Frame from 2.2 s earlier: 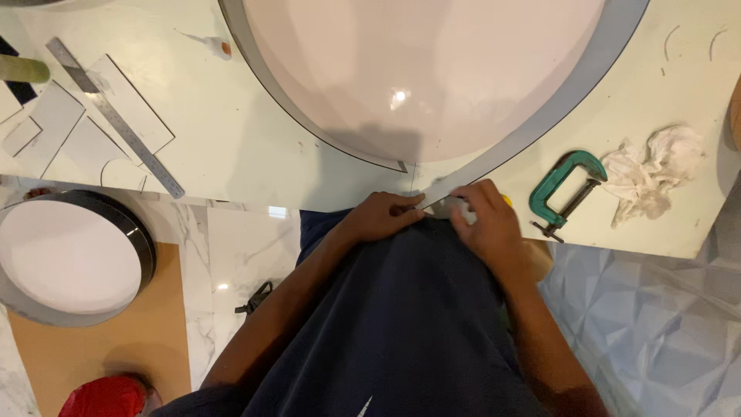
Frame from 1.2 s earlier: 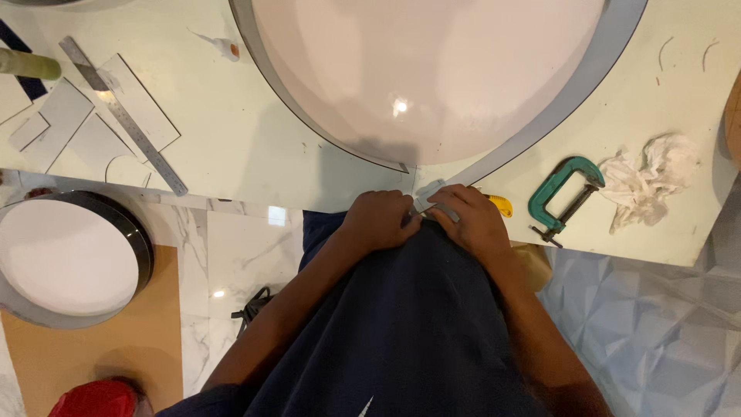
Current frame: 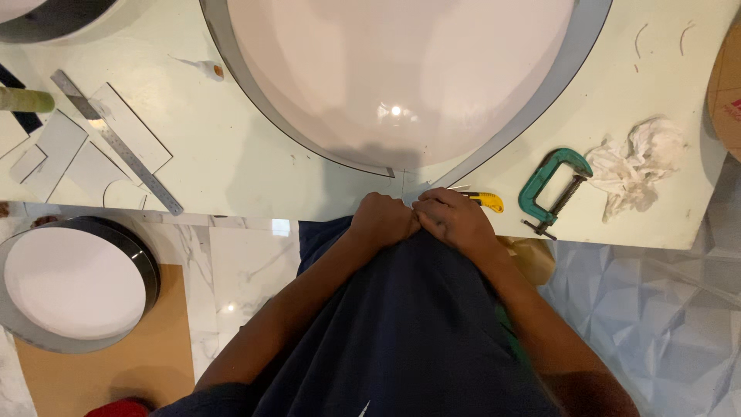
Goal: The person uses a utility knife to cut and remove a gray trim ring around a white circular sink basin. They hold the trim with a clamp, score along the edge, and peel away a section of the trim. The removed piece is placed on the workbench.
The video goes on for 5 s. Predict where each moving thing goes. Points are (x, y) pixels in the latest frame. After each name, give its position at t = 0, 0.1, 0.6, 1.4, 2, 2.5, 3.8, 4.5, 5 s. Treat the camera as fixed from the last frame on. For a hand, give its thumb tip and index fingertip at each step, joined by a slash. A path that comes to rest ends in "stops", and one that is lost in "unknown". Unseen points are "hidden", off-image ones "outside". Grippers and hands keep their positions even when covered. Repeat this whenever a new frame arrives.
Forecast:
large white round basin with gray trim: (401, 64) (401, 62) (401, 58) (403, 55) (407, 59) (411, 57) (398, 39) (398, 26) (392, 31)
short black trim piece: hidden hidden hidden hidden (371, 193) (363, 185) (363, 185) (334, 189) (331, 187)
left hand: (414, 217)/(395, 226) (416, 216)/(395, 226) (411, 219)/(392, 225) (411, 218)/(395, 225) (366, 195)/(363, 219) (408, 205)/(407, 222) (312, 190)/(308, 191) (323, 201)/(331, 191) (361, 216)/(368, 211)
right hand: (418, 212)/(418, 209) (419, 213)/(418, 211) (419, 213)/(418, 209) (418, 213)/(418, 208) (418, 213)/(418, 209) (421, 211)/(421, 206) (425, 214)/(423, 200) (445, 217)/(448, 183) (446, 216)/(454, 202)

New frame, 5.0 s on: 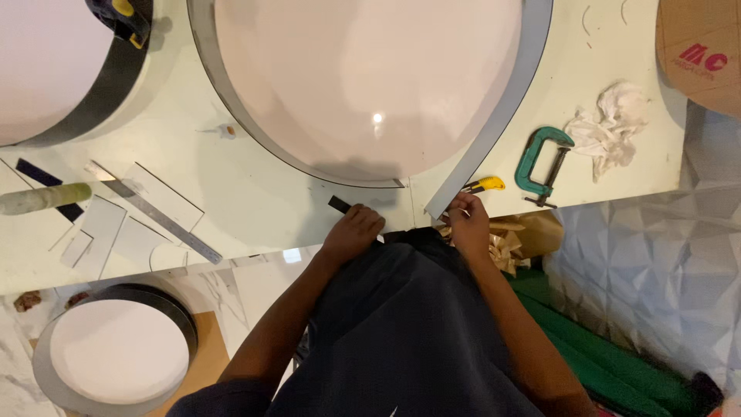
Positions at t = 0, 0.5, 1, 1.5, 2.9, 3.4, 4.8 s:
large white round basin with gray trim: (368, 64) (367, 61) (372, 42) (383, 52) (366, 57) stops
left hand: (376, 227)/(382, 221) (333, 205)/(339, 200) (312, 206)/(316, 193) (297, 214)/(282, 187) (307, 209)/(292, 184) (303, 212)/(288, 187) (296, 213)/(284, 188)
right hand: (452, 210)/(456, 197) (452, 214)/(450, 208) (439, 218)/(441, 202) (438, 220)/(446, 206) (516, 175)/(538, 179) (507, 190)/(542, 179) (416, 248)/(406, 233)

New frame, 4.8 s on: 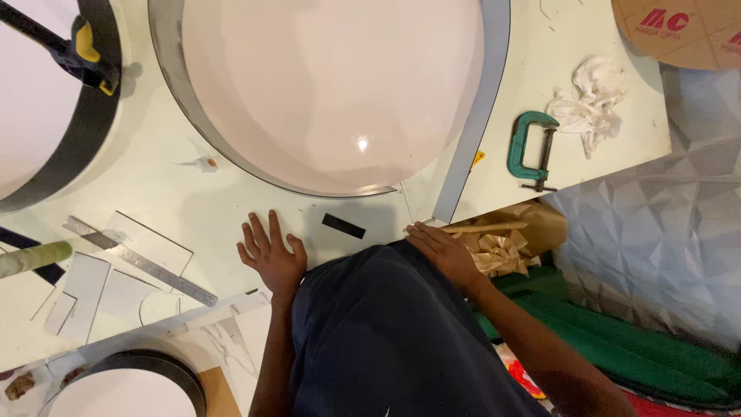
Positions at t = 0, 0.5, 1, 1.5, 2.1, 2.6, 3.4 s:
large white round basin with gray trim: (332, 70) (332, 70) (332, 70) (332, 70) (338, 66) (359, 46) (394, 66)
thin dark sliver: hidden hidden hidden (452, 170) (443, 175) (421, 189) (382, 217)
left hand: (288, 237)/(272, 212) (289, 238)/(272, 211) (320, 212)/(309, 188) (348, 196)/(328, 168) (295, 181)/(239, 164) (280, 151)/(228, 115) (261, 108)/(228, 80)
right hand: (419, 253)/(406, 239) (408, 244)/(404, 231) (404, 243)/(399, 234) (455, 174)/(451, 170) (448, 176)/(446, 173) (427, 189)/(424, 185) (387, 219)/(383, 215)

